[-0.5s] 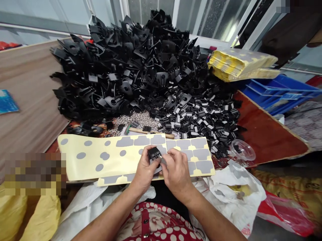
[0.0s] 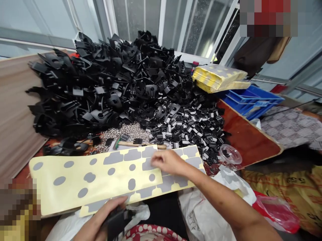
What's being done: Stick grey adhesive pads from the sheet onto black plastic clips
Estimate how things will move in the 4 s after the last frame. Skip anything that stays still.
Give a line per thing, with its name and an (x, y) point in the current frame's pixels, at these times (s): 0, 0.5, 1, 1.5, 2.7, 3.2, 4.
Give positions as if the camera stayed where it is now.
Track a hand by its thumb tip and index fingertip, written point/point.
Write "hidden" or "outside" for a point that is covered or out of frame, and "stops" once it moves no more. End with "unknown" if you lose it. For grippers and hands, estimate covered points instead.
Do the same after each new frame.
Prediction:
black plastic clip: hidden (152, 118) (150, 152) (152, 146) (151, 165) (150, 165) (147, 169)
grey adhesive pad: (148, 165) (148, 165) (148, 165) (149, 164) (151, 172) (152, 173) (150, 180)
right hand: (153, 162)/(151, 162) (156, 118)/(152, 114) (162, 156)/(157, 152) (157, 168)/(152, 168) (163, 166)/(159, 161) (162, 165)/(160, 159) (159, 170)/(156, 161)

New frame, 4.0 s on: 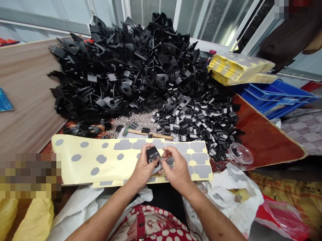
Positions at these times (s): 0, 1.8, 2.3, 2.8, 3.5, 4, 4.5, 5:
black plastic clip: (153, 157) (140, 163) hidden hidden hidden hidden hidden hidden
black plastic clip: hidden hidden hidden (163, 112) (118, 144) (124, 151) (129, 156) (129, 155)
grey adhesive pad: (156, 167) (146, 166) hidden hidden hidden hidden hidden hidden
grey adhesive pad: (139, 144) (139, 144) (139, 144) (139, 144) (136, 144) (136, 157) (131, 161) (131, 164)
left hand: (161, 157)/(153, 148) (151, 168)/(142, 152) unknown
right hand: (165, 160)/(163, 151) (152, 165)/(148, 161) (159, 135)/(150, 134) (164, 113)/(159, 111) (147, 148)/(142, 146) (146, 152)/(146, 145) (142, 155)/(142, 150) (141, 157)/(138, 154)

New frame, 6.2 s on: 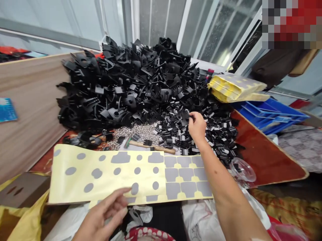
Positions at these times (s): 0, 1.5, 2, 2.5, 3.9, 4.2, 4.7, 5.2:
black plastic clip: (186, 116) (111, 169) (118, 181) (100, 184) (100, 184) (100, 184) (121, 170) (112, 170)
grey adhesive pad: (121, 158) (133, 184) (141, 175) (146, 163) (156, 165) (157, 167) (159, 168) (155, 177)
left hand: (128, 196)/(130, 183) (117, 165)/(116, 156) (121, 170)/(122, 158) (143, 175)/(141, 174) (142, 185)/(138, 185) (124, 183)/(125, 182) (127, 169)/(114, 168) (120, 167)/(118, 163)
right hand: (189, 121)/(186, 116) (152, 181)/(148, 179) (151, 168)/(154, 162) (158, 168)/(160, 166) (165, 169)/(165, 168) (164, 168)/(167, 165) (168, 170)/(171, 168) (166, 175)/(168, 174)

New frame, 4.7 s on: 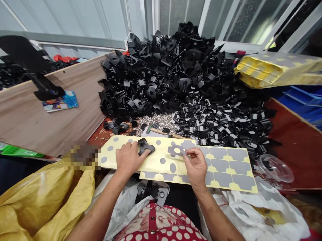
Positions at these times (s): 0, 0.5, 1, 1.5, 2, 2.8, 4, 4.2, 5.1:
black plastic clip: (145, 147) (139, 142) (146, 163) (145, 167) (145, 167) (142, 166) (145, 170) (143, 166) (123, 171)
grey adhesive pad: (176, 151) (172, 157) (166, 168) (163, 173) (153, 172) (152, 172) (155, 175) (153, 172) (144, 172)
left hand: (148, 149)/(138, 148) (144, 146)/(142, 144) (154, 160)/(155, 150) (153, 166)/(154, 151) (145, 156)/(155, 153) (147, 159)/(154, 152) (155, 174)/(151, 160) (155, 169)/(150, 157) (148, 166)/(140, 154)
right hand: (185, 154)/(188, 152) (183, 158)/(185, 157) (177, 165)/(180, 164) (175, 172)/(177, 170) (163, 170)/(165, 168) (162, 169)/(163, 168) (159, 172)/(165, 164) (159, 171)/(163, 167) (167, 161)/(164, 165)

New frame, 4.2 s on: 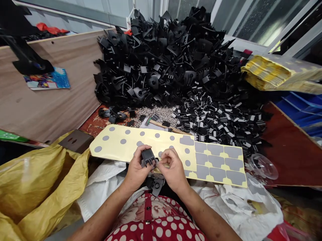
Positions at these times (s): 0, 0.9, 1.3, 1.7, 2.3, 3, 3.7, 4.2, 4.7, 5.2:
black plastic clip: (148, 158) (138, 159) (140, 164) (143, 160) (144, 163) (140, 162) hidden hidden hidden hidden
grey adhesive pad: (152, 164) (144, 165) (145, 172) (149, 165) (150, 169) (146, 167) hidden hidden hidden hidden
left hand: (155, 162)/(150, 149) (149, 158)/(140, 145) (152, 165)/(143, 149) (153, 161)/(143, 146) (153, 165)/(144, 150) (149, 163)/(141, 148) (144, 175)/(148, 171) (147, 168)/(151, 172) (133, 158)/(131, 164) (144, 162)/(139, 168)
right hand: (159, 164)/(163, 160) (169, 155)/(165, 158) (155, 166)/(150, 165) (164, 160)/(161, 158) (158, 163)/(156, 167) (169, 159)/(168, 156) (166, 164)/(161, 160) (164, 172)/(155, 165) (168, 171)/(163, 166) (164, 176)/(162, 177)

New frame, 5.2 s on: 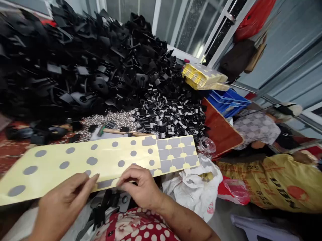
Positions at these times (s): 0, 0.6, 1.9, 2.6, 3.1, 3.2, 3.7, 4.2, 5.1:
black plastic clip: hidden (140, 115) (98, 163) (130, 169) (110, 158) (108, 161) (107, 164) (105, 167) (104, 172)
grey adhesive pad: (149, 141) (149, 141) (149, 141) (132, 148) (132, 152) (129, 163) (111, 171) (109, 173) (115, 177)
yellow backing sheet: (91, 166) (91, 166) (82, 169) (89, 164) (81, 162) stops
left hand: (94, 179)/(89, 189) (116, 159)/(117, 159) (103, 162)/(103, 148) (129, 168)/(140, 159) (117, 154)/(114, 143) (108, 154)/(109, 144) (95, 156)/(108, 148) (94, 160)/(107, 150) (112, 168)/(105, 159)
right hand: (119, 186)/(117, 188) (144, 116)/(138, 116) (137, 155)/(131, 152) (140, 148)/(136, 145) (142, 146)/(145, 139) (138, 154)/(140, 147) (122, 162)/(123, 157) (121, 163)/(120, 159) (125, 168)/(124, 164)

